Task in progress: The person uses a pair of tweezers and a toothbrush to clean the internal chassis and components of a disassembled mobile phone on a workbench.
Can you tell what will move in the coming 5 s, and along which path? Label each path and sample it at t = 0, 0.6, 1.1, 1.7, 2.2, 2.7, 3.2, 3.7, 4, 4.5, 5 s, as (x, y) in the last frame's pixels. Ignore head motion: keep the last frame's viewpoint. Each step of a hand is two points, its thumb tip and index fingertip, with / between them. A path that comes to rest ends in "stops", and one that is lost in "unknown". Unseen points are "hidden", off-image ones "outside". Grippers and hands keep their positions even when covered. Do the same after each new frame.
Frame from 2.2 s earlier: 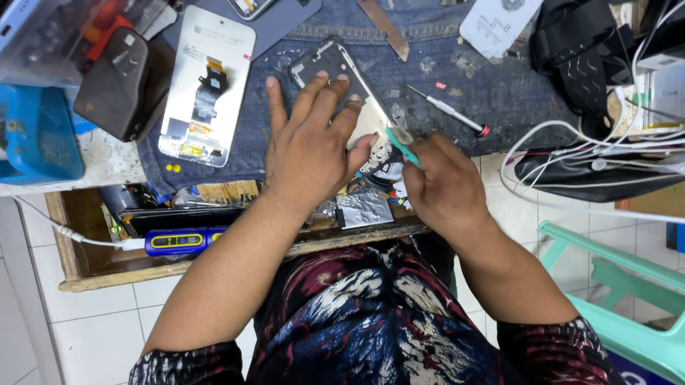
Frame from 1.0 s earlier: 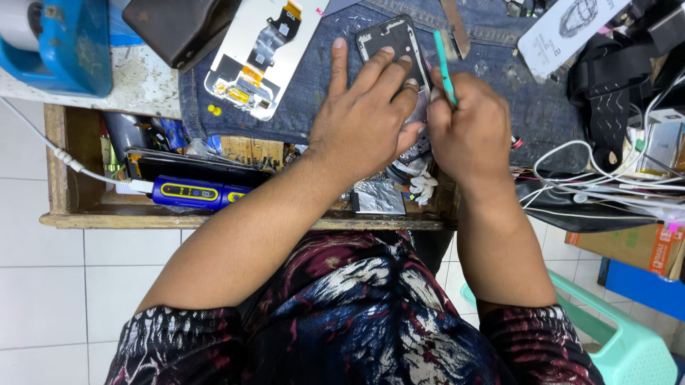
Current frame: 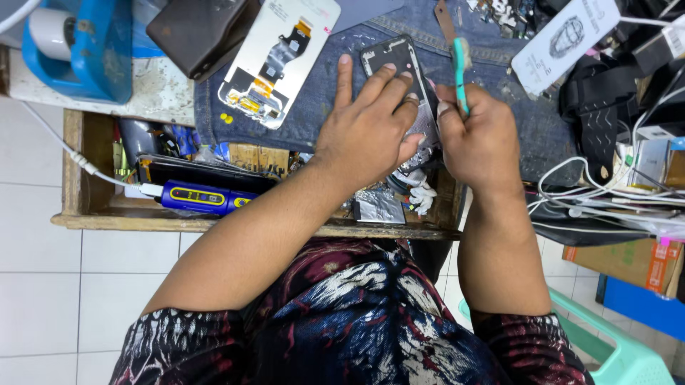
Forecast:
teal toothbrush: (460, 86) (466, 74) (472, 77) (480, 72) (486, 54) (491, 51) (492, 52) (489, 51) (488, 52) (493, 50) (447, 33)
pink tweezers: (438, 94) (439, 89) (443, 92) (470, 76) (476, 63) (481, 61) (483, 62) (481, 61) (480, 62) (480, 63) (478, 72)
black and silver phone chassis: (405, 99) (403, 99) (404, 100) (413, 105) (407, 108) (412, 104) (422, 104) (411, 103) (406, 102) (431, 101) (418, 98)
left hand: (417, 142)/(410, 102) (416, 142)/(408, 101) (416, 142)/(410, 99) (417, 72)/(421, 68) (423, 75)/(409, 66) (422, 64)/(418, 54) (428, 55)/(427, 47) (436, 72)/(420, 56) (431, 74)/(414, 61) (435, 55)/(433, 44) (417, 121)/(415, 88)
right hand: (445, 101)/(442, 87) (448, 95)/(444, 83) (451, 100)/(445, 88) (468, 83)/(475, 74) (479, 75)/(483, 63) (483, 73)/(489, 62) (486, 74)/(492, 61) (484, 73)/(490, 60) (482, 74)/(489, 61) (488, 72)/(494, 60) (463, 57)/(455, 22)

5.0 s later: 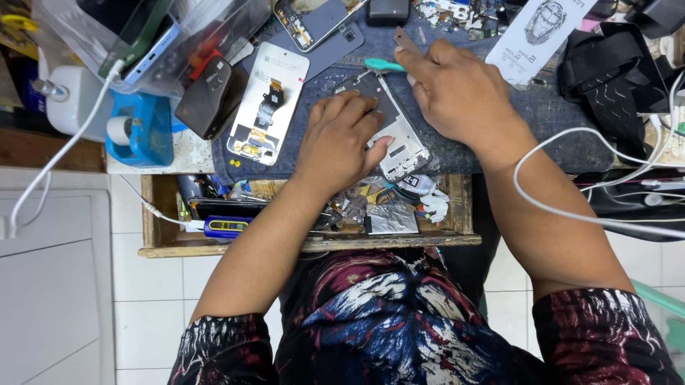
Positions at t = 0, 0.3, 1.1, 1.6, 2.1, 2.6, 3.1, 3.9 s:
teal toothbrush: (398, 67) (433, 132) (450, 86) (442, 94) (435, 129) (434, 125) (435, 123) (431, 118)
pink tweezers: (437, 92) (434, 98) (430, 91) (427, 103) (419, 127) (417, 124) (418, 125) (415, 119)
right hand: (418, 83)/(403, 57) (451, 137)/(434, 119) (439, 105)/(462, 100) (435, 114)/(437, 97) (430, 138)/(425, 123) (426, 135)/(422, 123) stops

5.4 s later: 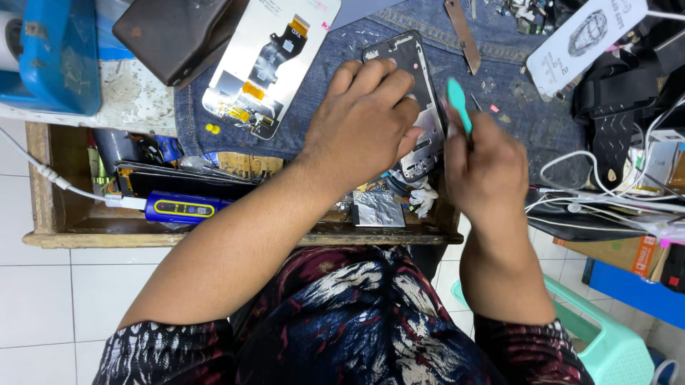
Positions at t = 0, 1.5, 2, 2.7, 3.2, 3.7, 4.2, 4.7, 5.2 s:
teal toothbrush: (462, 111) (455, 47) (450, 83) (449, 60) (448, 58) (437, 65) (493, 41) (435, 39) (467, 71)
pink tweezers: (444, 110) (441, 59) (439, 62) (435, 66) (433, 65) (429, 65) (477, 40) (472, 46) (472, 46)
right hand: (457, 125)/(455, 112) (449, 72)/(447, 58) (446, 95)/(447, 84) (444, 79)/(443, 71) (440, 79)/(440, 70) (431, 80)/(435, 78) (480, 60)/(488, 47) (448, 52)/(450, 38) (473, 91)/(477, 87)

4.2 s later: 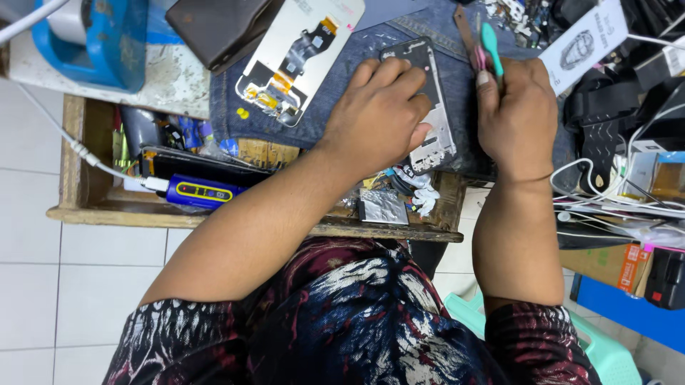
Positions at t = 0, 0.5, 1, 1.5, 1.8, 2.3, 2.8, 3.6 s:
teal toothbrush: (496, 58) (445, 54) (473, 83) (461, 108) (447, 59) (451, 77) (444, 184) (431, 145)
left hand: (424, 135)/(418, 111) (424, 134)/(417, 109) (423, 133)/(418, 107) (422, 130)/(415, 103) (422, 129)/(415, 103) (419, 127)/(414, 100) (418, 127)/(417, 102) (384, 82)/(418, 80)
right hand: (484, 73)/(491, 63) (457, 66)/(458, 54) (479, 100)/(481, 97) (470, 115)/(474, 114) (457, 79)/(463, 81) (459, 95)/(464, 96) (467, 191)/(467, 182) (441, 164)/(437, 153)

